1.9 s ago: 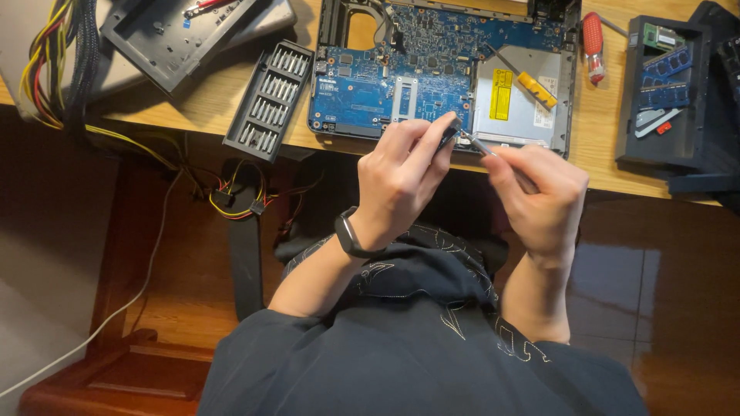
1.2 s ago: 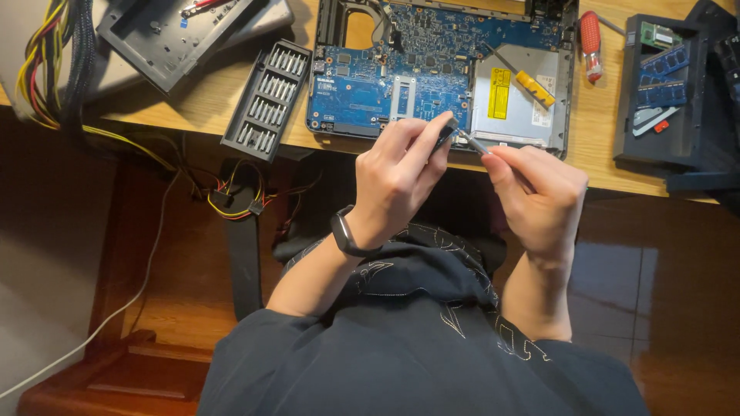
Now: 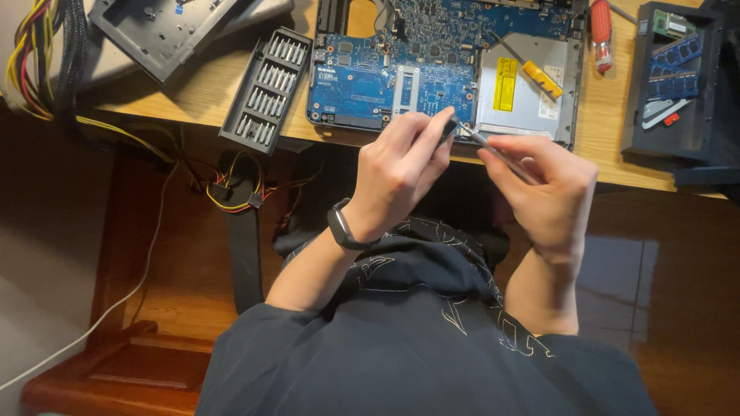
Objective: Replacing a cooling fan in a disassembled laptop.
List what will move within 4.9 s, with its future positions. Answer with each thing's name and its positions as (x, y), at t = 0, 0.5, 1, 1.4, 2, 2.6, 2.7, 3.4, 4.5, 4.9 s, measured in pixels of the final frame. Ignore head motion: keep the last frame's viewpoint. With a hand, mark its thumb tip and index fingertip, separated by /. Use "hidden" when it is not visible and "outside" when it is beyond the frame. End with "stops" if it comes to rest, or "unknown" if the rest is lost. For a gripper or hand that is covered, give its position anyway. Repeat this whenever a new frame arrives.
silver precision screwdriver: (499, 156) (497, 155) (497, 155) (497, 155) (495, 154) (495, 150) (496, 149) (490, 139) (489, 154) (481, 156)
black cooling fan body: (446, 132) (442, 132) (444, 133) (443, 132) (440, 133) (432, 137) (431, 140) (455, 144) (424, 135) (418, 135)
black fan cover plate: hidden hidden hidden hidden hidden (441, 135) (442, 138) (459, 138) (433, 133) (421, 135)
left hand: (446, 142)/(449, 105) (443, 142)/(446, 107) (442, 144)/(446, 107) (441, 145)/(445, 107) (444, 143)/(446, 109) (444, 132)/(441, 101) (441, 132)/(439, 98) (441, 138)/(448, 113) (438, 129)/(435, 94) (441, 130)/(439, 103)
right hand: (487, 154)/(497, 138) (480, 152)/(493, 131) (484, 152)/(494, 138) (479, 157)/(485, 136) (486, 146)/(486, 140) (481, 145)/(484, 137) (485, 142)/(487, 134) (469, 151)/(479, 130) (475, 148)/(480, 122) (467, 151)/(470, 126)

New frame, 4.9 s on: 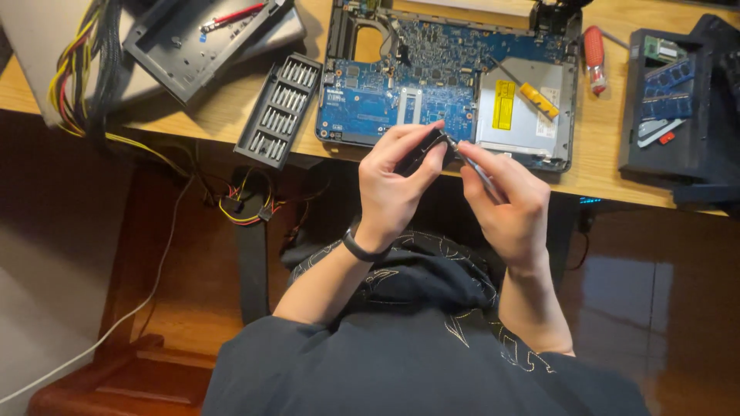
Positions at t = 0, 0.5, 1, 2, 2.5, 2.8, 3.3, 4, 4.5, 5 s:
black cooling fan body: (419, 153) (426, 154) (435, 157) (439, 162) (434, 161) (430, 161) (429, 162) (432, 169) stops
left hand: (440, 148)/(438, 123) (443, 149)/(440, 121) (450, 153)/(451, 129) (452, 161)/(452, 133) (448, 161)/(456, 124) (446, 160)/(453, 123) (443, 160)/(450, 124) (440, 160)/(449, 132) stops
right hand: (465, 168)/(467, 144) (468, 169)/(469, 143) (474, 178)/(489, 168) (469, 179)/(477, 164) (478, 179)/(489, 157) (476, 174)/(482, 163) (470, 174)/(481, 156) (469, 174)/(472, 164) (465, 180)/(469, 164) (463, 174)/(468, 160)

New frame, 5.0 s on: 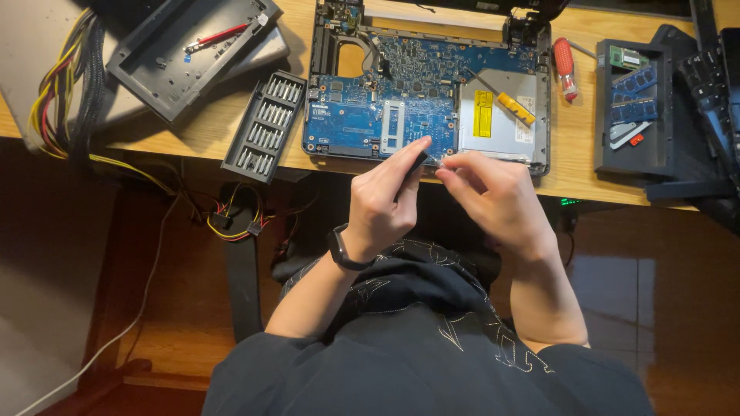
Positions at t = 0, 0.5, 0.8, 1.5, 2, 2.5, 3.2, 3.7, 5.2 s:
black cooling fan body: (413, 169) (401, 168) stops
left hand: (419, 164)/(423, 140) (414, 161)/(415, 131) (414, 163)/(415, 132) (409, 162)/(411, 135) stops

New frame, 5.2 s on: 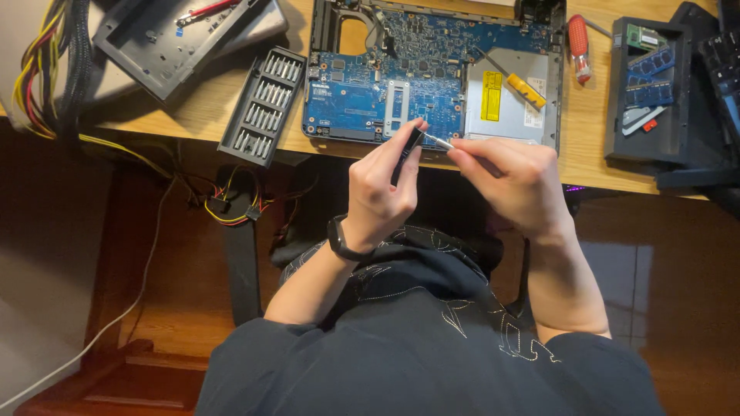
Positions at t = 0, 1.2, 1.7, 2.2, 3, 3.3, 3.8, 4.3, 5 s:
silver precision screwdriver: (453, 148) (463, 153) (489, 158) (497, 178) (484, 138) (487, 44) (498, 53) (481, 131) (476, 165)
black cooling fan body: (406, 155) (410, 157) (433, 165) (452, 170) (447, 146) (448, 69) (452, 75) stops
black fan cover plate: hidden hidden (435, 159) (453, 165) (449, 137) (452, 60) (463, 57) (457, 113) (454, 145)
left hand: (417, 149)/(418, 117) (422, 146)/(426, 119) (426, 151)/(428, 125) (435, 169)/(443, 144) (437, 137)/(434, 114) (443, 39)/(443, 30) (445, 36)/(443, 36) (445, 97)/(444, 82) (439, 123)/(439, 106)
right hand: (455, 156)/(459, 143) (475, 147)/(458, 163) (466, 172)/(472, 161) (464, 184)/(479, 174) (469, 142)/(469, 139) (477, 57)/(474, 60) (490, 66)/(481, 57) (466, 128)/(465, 128) (463, 153)/(468, 155)

